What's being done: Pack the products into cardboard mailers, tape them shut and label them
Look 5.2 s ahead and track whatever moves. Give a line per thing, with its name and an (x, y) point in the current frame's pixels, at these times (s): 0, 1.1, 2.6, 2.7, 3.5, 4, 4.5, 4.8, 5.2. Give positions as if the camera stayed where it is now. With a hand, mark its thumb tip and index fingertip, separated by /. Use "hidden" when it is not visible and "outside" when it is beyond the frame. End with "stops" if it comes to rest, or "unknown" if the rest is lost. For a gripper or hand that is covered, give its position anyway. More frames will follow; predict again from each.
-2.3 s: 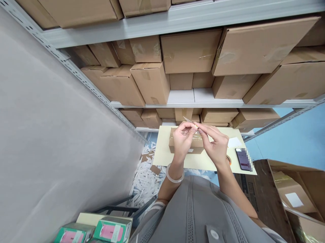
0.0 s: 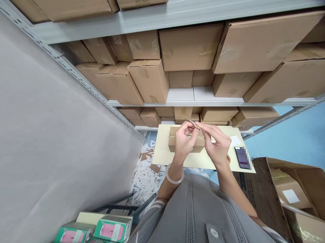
white shipping label: (193, 123) (201, 127) (197, 120) (195, 121) (190, 125) (182, 123) (183, 126) (186, 126) (187, 131)
strip of label backing paper: (191, 122) (195, 122) (125, 148) (125, 149) hidden hidden hidden hidden hidden
left hand: (201, 128)/(198, 130) (199, 130)/(197, 133) (126, 150)/(127, 149) (127, 149)/(127, 148) (179, 127)/(184, 124) (174, 125)/(173, 122) (174, 127)/(173, 126) (177, 126)/(177, 128) (180, 131)/(179, 133)
right hand: (204, 131)/(196, 125) (212, 125)/(208, 124) (209, 118)/(208, 119) (208, 118)/(207, 119) (197, 125)/(195, 125) (189, 132)/(188, 126) (195, 126)/(195, 127) (199, 126)/(199, 128) (194, 130)/(197, 133)

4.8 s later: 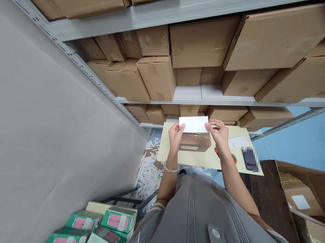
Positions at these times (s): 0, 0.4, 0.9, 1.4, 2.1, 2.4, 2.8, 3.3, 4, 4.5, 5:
white shipping label: (193, 124) (193, 130) (193, 133) (193, 135) (194, 133) (193, 132) (192, 134) (192, 134) (190, 134) (219, 133) (292, 171)
taped brown cardboard mailer: (193, 140) (193, 140) (193, 140) (193, 140) (193, 140) (193, 140) (193, 140) (193, 140) (190, 138) (219, 135) (291, 176)
left hand: (185, 124)/(184, 125) (186, 129)/(185, 131) (186, 131)/(185, 134) (186, 133)/(185, 134) (192, 137)/(191, 128) (190, 138)/(189, 130) (187, 135)/(186, 128) (171, 134)/(169, 131) (171, 133)/(172, 130) (196, 126)/(198, 121) (274, 158)/(272, 149)
right hand: (207, 125)/(207, 126) (200, 128)/(203, 132) (199, 132)/(200, 135) (199, 134)/(200, 137) (188, 136)/(189, 128) (190, 138)/(192, 131) (194, 137)/(198, 131) (209, 135)/(214, 132) (207, 139)/(206, 137) (246, 150)/(247, 145) outside

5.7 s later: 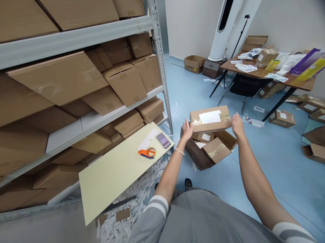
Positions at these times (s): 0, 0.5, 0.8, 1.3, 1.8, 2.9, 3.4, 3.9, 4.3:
white shipping label: (210, 117) (209, 134) stops
taped brown cardboard mailer: (210, 119) (204, 134) stops
left hand: (191, 124)/(187, 119) (175, 141)/(174, 139) (138, 151)/(137, 145) outside unknown
right hand: (234, 116)/(234, 113) (222, 132)/(222, 127) (200, 127)/(201, 121) (155, 142)/(153, 132) (91, 213)/(89, 201) outside outside outside outside

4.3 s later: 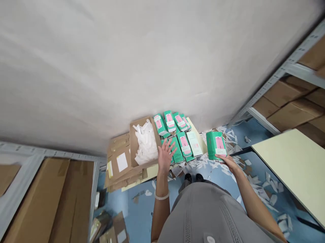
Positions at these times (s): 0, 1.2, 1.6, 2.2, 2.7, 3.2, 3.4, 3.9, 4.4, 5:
green and pink product box: (216, 145) outside outside outside outside outside outside outside outside outside
left hand: (159, 145)/(167, 139) outside outside outside outside outside outside outside outside outside
right hand: (216, 156)/(216, 154) outside outside outside outside outside outside outside outside outside

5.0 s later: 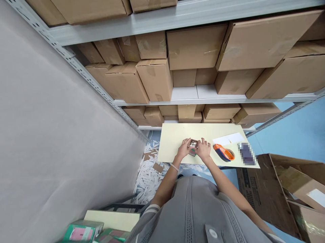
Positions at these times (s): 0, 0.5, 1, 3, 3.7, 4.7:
white bottle with silver lid: (193, 144) (193, 144) (200, 134) (203, 136) (192, 132) (196, 138)
left hand: (192, 148)/(191, 139) (191, 149)/(192, 139) (193, 148)/(192, 138) (195, 136)/(207, 142) (203, 148)/(189, 136) (190, 135)/(197, 132)
right hand: (194, 147)/(195, 144) (193, 148)/(193, 143) (204, 132)/(209, 128) (206, 131)/(199, 135) (190, 139)/(196, 132) (199, 133)/(193, 137)

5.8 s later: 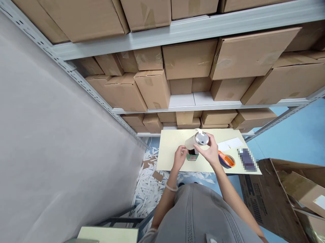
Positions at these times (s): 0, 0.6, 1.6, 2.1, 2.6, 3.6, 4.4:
white bottle with silver lid: (197, 140) (195, 148) (193, 151) (195, 152) stops
left hand: (188, 150)/(188, 149) (189, 155)/(189, 152) (188, 154)/(190, 152) (192, 149)/(191, 144) (193, 150)/(195, 149) (193, 150)/(193, 145) (193, 150)/(191, 144)
right hand: (195, 146)/(202, 135) (193, 151)/(195, 143) (193, 156)/(194, 148) (196, 156)/(196, 146) (195, 157)/(196, 147) (196, 156)/(196, 146) (195, 158)/(197, 150)

